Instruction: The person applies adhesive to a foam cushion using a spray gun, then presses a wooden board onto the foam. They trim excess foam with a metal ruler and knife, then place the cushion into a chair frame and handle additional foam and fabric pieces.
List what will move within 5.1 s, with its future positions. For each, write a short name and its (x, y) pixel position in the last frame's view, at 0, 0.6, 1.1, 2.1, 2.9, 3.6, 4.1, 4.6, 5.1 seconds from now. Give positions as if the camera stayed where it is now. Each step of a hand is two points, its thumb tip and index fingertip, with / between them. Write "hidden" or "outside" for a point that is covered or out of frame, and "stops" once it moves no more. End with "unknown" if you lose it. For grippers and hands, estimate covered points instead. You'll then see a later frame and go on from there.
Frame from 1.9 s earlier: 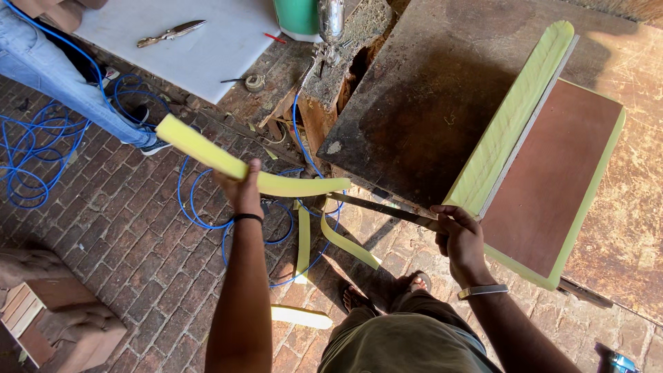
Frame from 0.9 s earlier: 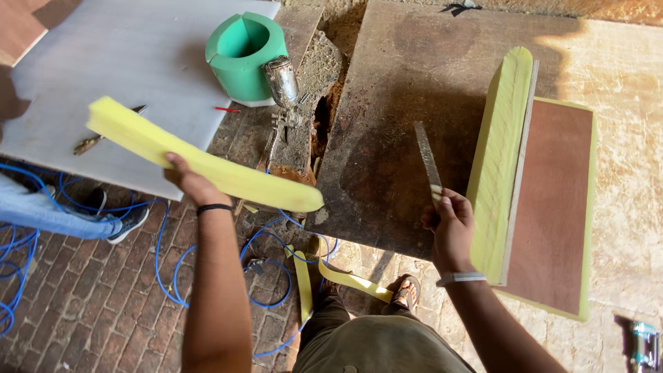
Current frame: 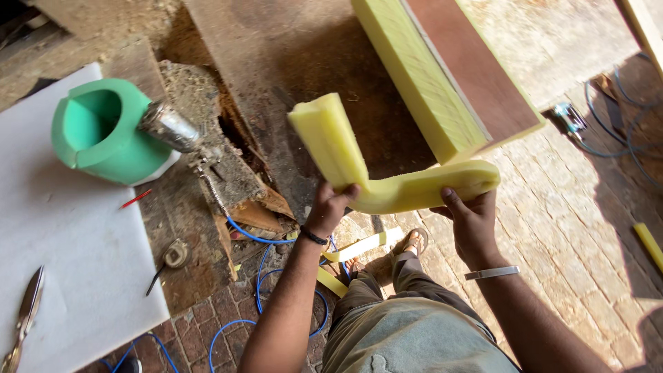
long yellow foam strip: (368, 193) (522, 235) outside outside outside outside hidden hidden hidden
long flat knife blade: (302, 111) (277, 122) stops
L-shaped foam-padded plywood panel: (451, 73) (451, 73) (451, 73) (451, 73) (451, 73) (451, 73) (418, 57) (392, 65) (386, 59)
left hand: (357, 185)/(360, 183) (487, 254)/(494, 223) (618, 315)/outside outside outside/(640, 159) (503, 166)/(472, 159) (423, 131)/(376, 145) (402, 151)/(363, 162) (385, 114)/(370, 127)
right hand: (445, 192)/(453, 176) (541, 258)/(539, 242) outside outside outside (599, 153)/(583, 158) (507, 101)/(497, 101) (446, 88)/(433, 93) (441, 89)/(428, 93)

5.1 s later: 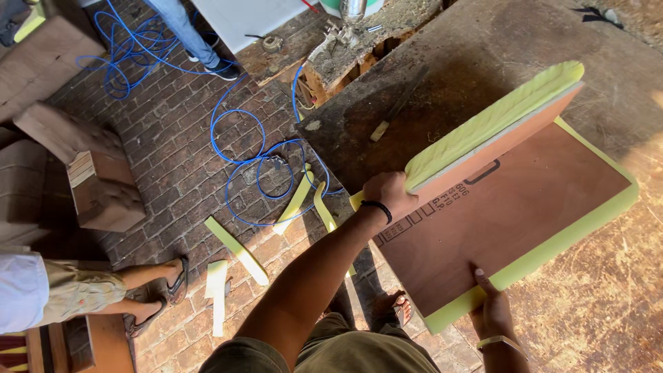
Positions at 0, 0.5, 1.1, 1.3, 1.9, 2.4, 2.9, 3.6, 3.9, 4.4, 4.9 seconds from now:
L-shaped foam-padded plywood panel: (497, 197) (487, 190) (482, 167) (456, 132) (332, 107) (276, 88) (274, 77) (265, 89) (221, 113) (121, 214) (75, 246)
left hand: (415, 198)/(402, 187) (415, 198)/(394, 182) (368, 203)/(354, 195) (336, 184)/(324, 173) (242, 147)/(236, 153) (206, 127)/(205, 131) (204, 117)/(198, 126) (203, 143)/(196, 155) (161, 184)/(159, 192) (49, 315)/(56, 317) outside/(9, 339)
right hand: (478, 272)/(480, 263) (480, 264)/(476, 257) (465, 264)/(481, 246) (453, 246)/(481, 222) (337, 191)/(381, 173) (283, 141)/(325, 118) (277, 116)/(305, 100) (276, 124)/(287, 105) (245, 153)/(252, 133) (129, 242)/(133, 224) (72, 254)/(78, 240)

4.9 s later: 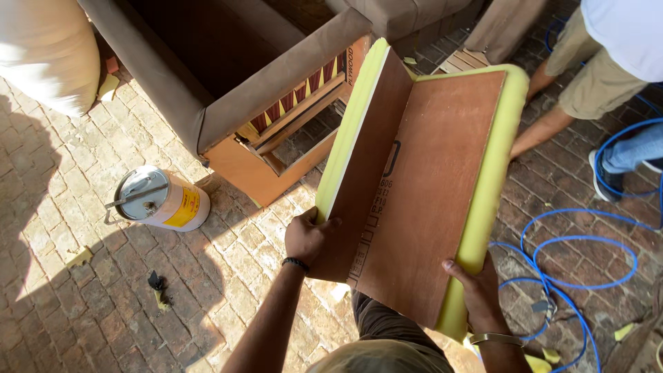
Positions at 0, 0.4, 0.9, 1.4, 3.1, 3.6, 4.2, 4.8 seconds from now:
L-shaped foam-padded plywood panel: (420, 186) (422, 137) (443, 80) (408, 35) outside stops
left hand: (337, 222)/(329, 222) (358, 137)/(348, 143) (402, 53)/(396, 63) outside/(402, 2) outside outside outside outside
right hand: (447, 264)/(460, 252) (460, 157)/(468, 152) (505, 45)/(500, 57) (526, 61)/(519, 74) outside outside outside outside

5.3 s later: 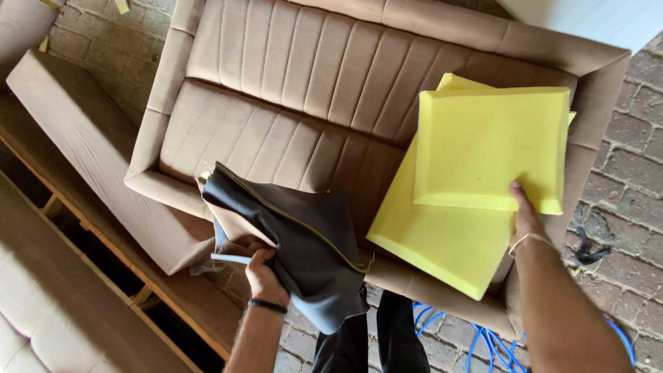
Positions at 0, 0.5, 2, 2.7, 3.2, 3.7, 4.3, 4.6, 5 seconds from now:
gray and brown fabric cover: (280, 243) (225, 296) outside outside outside outside outside stops
small square yellow foam pad: (491, 148) (459, 166) outside outside outside outside outside outside outside
large rectangular yellow foam pads: (451, 218) (432, 248) outside outside outside outside outside outside outside
left hand: (270, 250)/(275, 244) (215, 347)/(219, 335) outside outside outside outside outside outside outside
right hand: (513, 182)/(511, 194) (476, 196)/(493, 181) outside outside outside outside outside outside outside

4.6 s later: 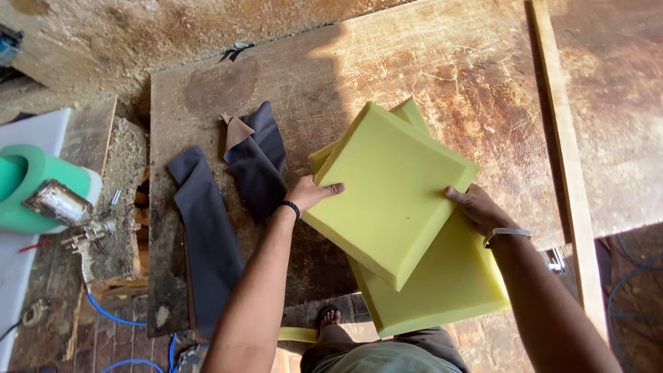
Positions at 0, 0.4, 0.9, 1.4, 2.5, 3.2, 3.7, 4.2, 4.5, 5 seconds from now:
small square yellow foam pad: (392, 192) (385, 193) (340, 214) (337, 214) (346, 218) stops
large rectangular yellow foam pads: (430, 259) (458, 208) (467, 174) stops
long wooden ruler: (567, 155) (567, 155) (547, 120) (535, 145) (316, 174) (322, 180) (323, 192) (323, 196) (324, 205) (303, 254)
left hand: (343, 189)/(332, 184) (359, 199)/(346, 204) (321, 221)/(314, 233) (311, 233)/(291, 239) (339, 223)/(323, 197) (339, 225)/(326, 200) (342, 225)/(328, 199) (337, 222)/(323, 196) (337, 221)/(322, 194) (245, 241)/(241, 229)
right hand: (444, 191)/(436, 180) (472, 169)/(470, 165) (541, 184)/(579, 184) (531, 223)/(556, 218) (332, 275)/(352, 260) (332, 276)/(353, 262) (337, 291)/(356, 270) (334, 285)/(354, 265) (333, 278)/(357, 260) (285, 257)/(292, 242)

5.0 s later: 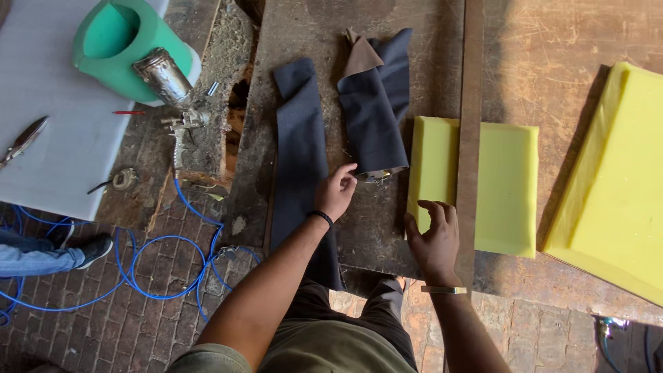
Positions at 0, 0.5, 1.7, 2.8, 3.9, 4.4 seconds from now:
gray and brown fabric cover: (374, 104) (374, 104) (374, 104) (374, 104) (374, 104) (349, 103)
small square yellow foam pad: (473, 186) (473, 186) (473, 186) (473, 186) (431, 207) (414, 209)
long wooden ruler: (469, 130) (469, 130) (469, 130) (453, 218) (625, 166) (625, 166)
red pencil: (128, 112) (128, 112) (472, 203) (465, 292) (503, 191) (503, 191)
left hand: (352, 180)/(351, 165) (145, 134)/(135, 122) (432, 233)/(438, 188) (413, 245)/(414, 200) (375, 227)/(360, 199) (327, 102)/(327, 99)
right hand: (404, 217)/(417, 205) (254, 208)/(259, 198) (473, 211)/(473, 202) (463, 301)/(453, 298) (471, 213)/(496, 194) (409, 216)/(431, 189)

